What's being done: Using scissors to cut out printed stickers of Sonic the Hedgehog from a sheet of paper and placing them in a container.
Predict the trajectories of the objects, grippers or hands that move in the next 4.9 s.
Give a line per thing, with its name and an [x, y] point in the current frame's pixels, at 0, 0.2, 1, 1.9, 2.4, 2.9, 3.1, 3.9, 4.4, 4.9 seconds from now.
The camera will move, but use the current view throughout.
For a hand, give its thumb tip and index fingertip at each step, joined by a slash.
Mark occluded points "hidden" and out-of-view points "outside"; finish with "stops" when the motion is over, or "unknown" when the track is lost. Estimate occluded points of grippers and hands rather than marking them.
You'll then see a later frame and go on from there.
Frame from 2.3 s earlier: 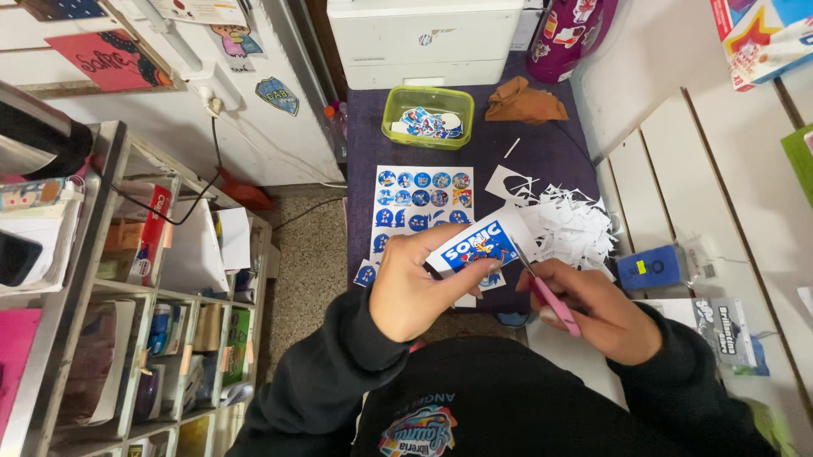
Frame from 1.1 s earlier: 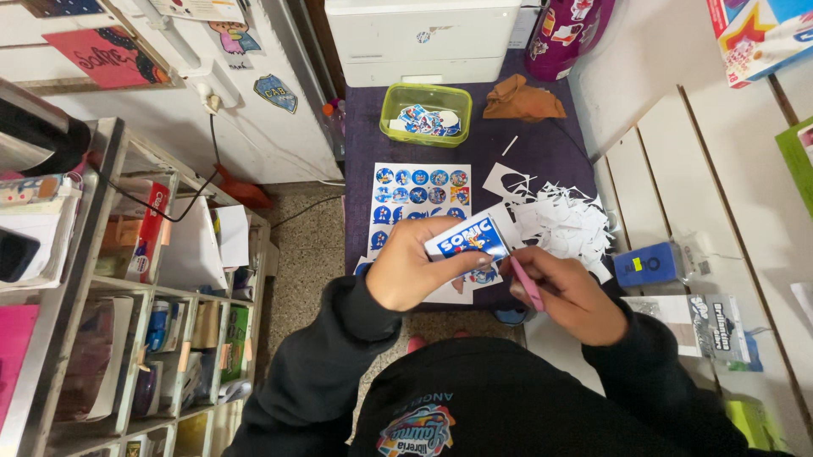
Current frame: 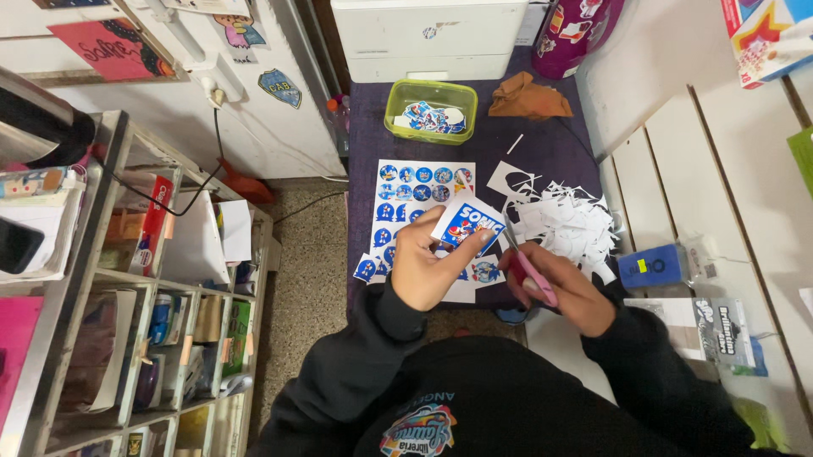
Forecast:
pink-handled scissors: [523, 261] [523, 256] [525, 266] [524, 259] [522, 255] [520, 251] [519, 249] [519, 253] [520, 257] [512, 245]
rectangular SONIC logo sticker: [469, 225] [486, 232] [464, 222] [470, 219] [471, 215] [476, 214] [477, 212] [482, 220] [483, 224] [483, 214]
left hand: [489, 233]/[481, 225] [505, 238]/[502, 235] [476, 242]/[474, 234] [474, 235]/[472, 226] [474, 230]/[471, 221] [478, 228]/[475, 216] [476, 228]/[474, 216] [487, 235]/[486, 228] [490, 240]/[488, 232] [489, 211]/[487, 213]
right hand: [527, 282]/[502, 277] [515, 279]/[491, 273] [532, 279]/[508, 269] [531, 277]/[504, 266] [529, 272]/[504, 262] [520, 262]/[503, 255] [517, 260]/[503, 255] [516, 264]/[503, 260] [516, 269]/[502, 263] [503, 261]/[494, 252]

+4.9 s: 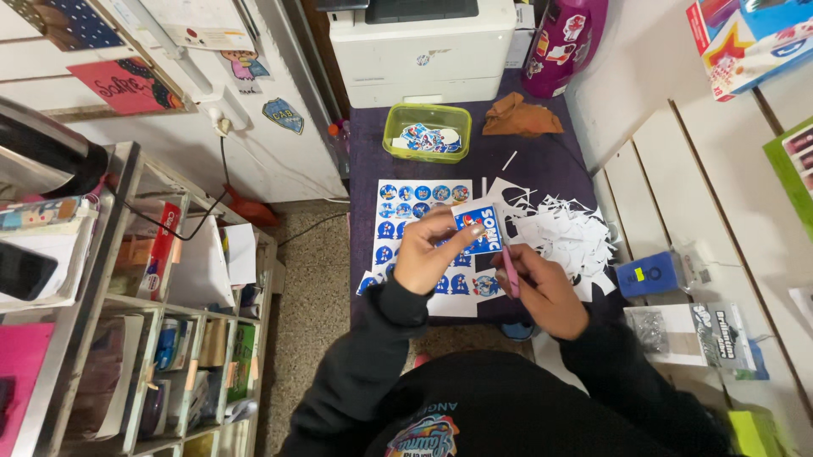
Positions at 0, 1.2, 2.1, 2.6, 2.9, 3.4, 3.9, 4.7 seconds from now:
pink-handled scissors: [507, 258] [515, 282] [515, 276] [516, 276] [518, 275] [534, 269] [550, 244] [542, 248]
rectangular SONIC logo sticker: [478, 228] [456, 251] [465, 250] [467, 247] [470, 245] [493, 245] [519, 221] [423, 141]
left hand: [482, 226]/[481, 228] [467, 249]/[462, 252] [471, 250]/[475, 253] [475, 246]/[478, 250] [482, 246]/[485, 250] [508, 248]/[507, 255] [523, 231]/[521, 225] [441, 178]/[436, 187]
right hand: [499, 274]/[491, 266] [521, 300]/[502, 301] [520, 292]/[498, 286] [519, 288]/[498, 276] [521, 287]/[502, 275] [532, 284]/[516, 273] [547, 257]/[534, 248] [541, 260]/[537, 252]

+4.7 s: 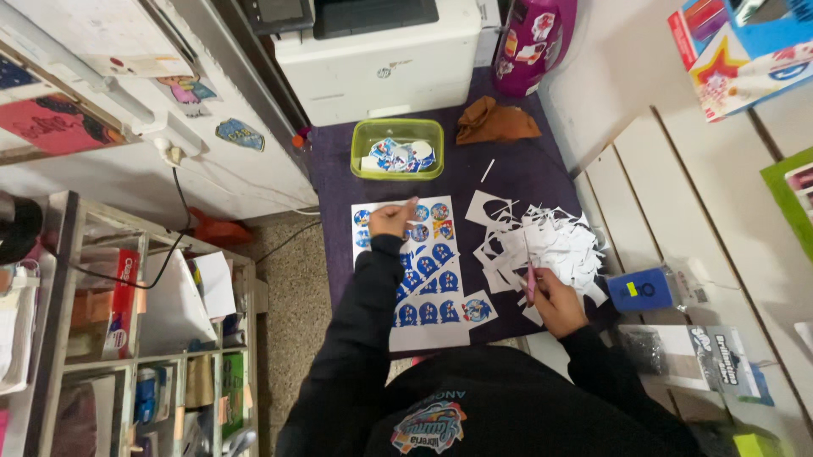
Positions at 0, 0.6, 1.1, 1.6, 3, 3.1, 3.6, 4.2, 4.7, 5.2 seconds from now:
pink-handled scissors: [530, 270] [510, 289] [501, 268] [525, 250] [479, 318] [483, 320] [498, 333] [505, 323] stops
Sonic character sticker with blue ring: [476, 310] [476, 310] [470, 299] [421, 264] [427, 281] [432, 285] [458, 290] [471, 292] [465, 291] [474, 306]
left hand: [416, 201]/[411, 210] [463, 323]/[452, 309] [444, 307]/[427, 282] [431, 288]/[428, 275] [438, 301]/[439, 318] [441, 303]/[445, 319] [459, 309]/[463, 307] [485, 304]/[490, 308] [483, 300]/[485, 304] [482, 318]/[486, 315]
right hand: [530, 284]/[524, 274] [498, 308]/[507, 294] [496, 291]/[498, 259] [504, 274]/[498, 243] [476, 343]/[462, 331] [479, 346]/[464, 332] [494, 355]/[479, 352] [502, 343]/[481, 341] stops

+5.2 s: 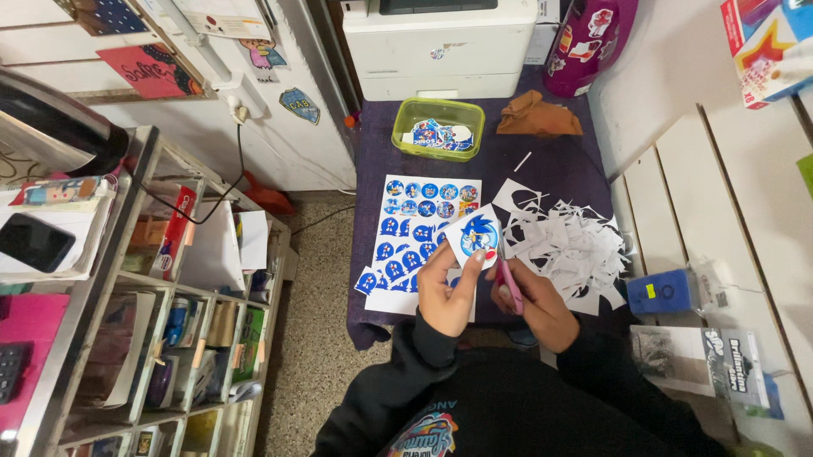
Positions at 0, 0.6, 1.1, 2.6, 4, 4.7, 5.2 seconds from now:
pink-handled scissors: [506, 269] [504, 271] [500, 269] [496, 267] [488, 277] [481, 278] [481, 280]
Sonic character sticker with blue ring: [476, 237] [473, 242] [472, 245] [468, 248] [446, 252] stops
left hand: [483, 251]/[487, 251] [465, 253]/[471, 269] [469, 259]/[480, 271] [462, 262]/[461, 283] [418, 246]/[427, 262] [447, 258]/[455, 271] [442, 259]/[448, 274]
right hand: [502, 287]/[486, 285] [498, 290]/[488, 288] [494, 287]/[482, 291] [496, 284]/[486, 290] [490, 295]/[482, 303] [481, 297]/[474, 304] [482, 300]/[474, 304]

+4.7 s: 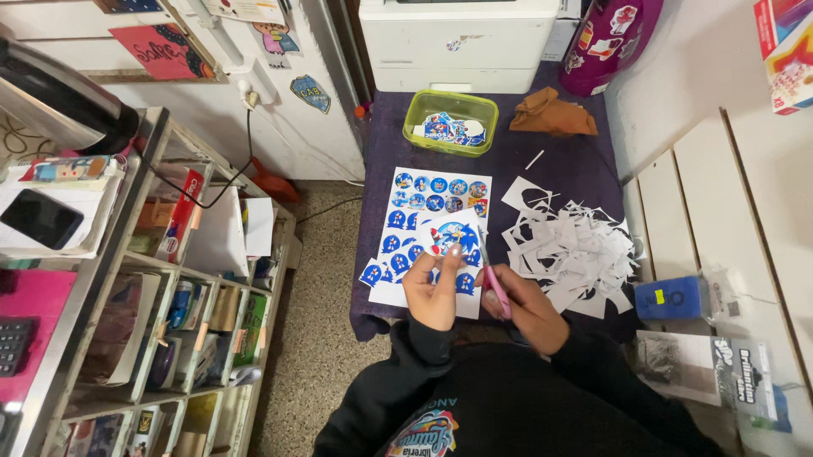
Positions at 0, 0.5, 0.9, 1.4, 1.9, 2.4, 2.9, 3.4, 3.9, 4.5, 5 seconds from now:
left hand: [457, 250]/[464, 264] [453, 251]/[457, 267] [450, 253]/[452, 270] [451, 259]/[451, 273] [477, 263]/[480, 277] [463, 249]/[462, 271] [434, 249]/[440, 244] [456, 263]/[441, 250] [460, 266]/[443, 240] [468, 271]/[453, 260] [453, 262]/[453, 263]
right hand: [490, 292]/[482, 298] [490, 294]/[482, 298] [488, 298]/[483, 302] [483, 300]/[475, 299] [485, 289]/[474, 294] [496, 290]/[485, 296] [488, 306]/[476, 306] [486, 305]/[475, 307] [486, 307]/[477, 307] [484, 302]/[485, 317] [487, 307]/[486, 317]

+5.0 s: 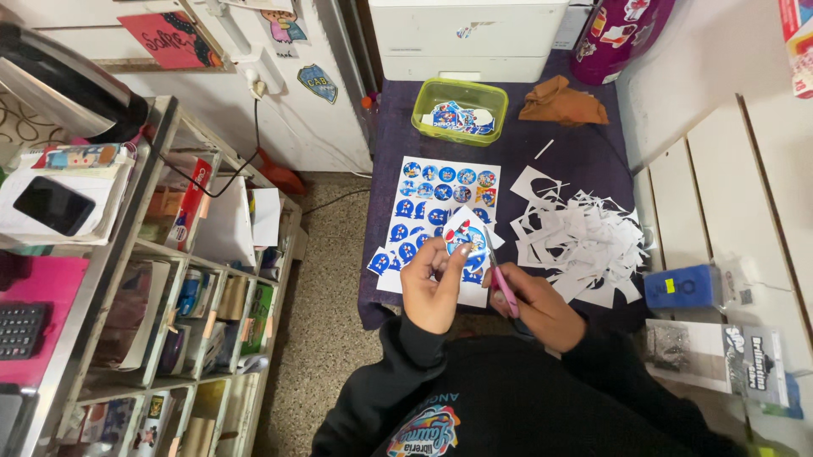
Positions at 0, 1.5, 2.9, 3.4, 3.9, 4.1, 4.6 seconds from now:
pink-handled scissors: [498, 274] [500, 282] [510, 272] [516, 267] [525, 269] stops
Sonic character sticker with blue ring: [466, 239] [468, 260] [478, 259] [495, 244] [499, 249] [498, 247] [507, 246]
left hand: [462, 250]/[462, 250] [464, 263]/[468, 261] [476, 263]/[460, 291] [490, 247]/[487, 282] [502, 250]/[493, 288] [496, 251]/[490, 288] [505, 247]/[502, 285]
right hand: [495, 293]/[494, 303] [501, 305]/[487, 297] [512, 289]/[490, 291] [512, 279]/[493, 285] [521, 279]/[498, 279] [524, 276]/[504, 280] [526, 277]/[529, 297]

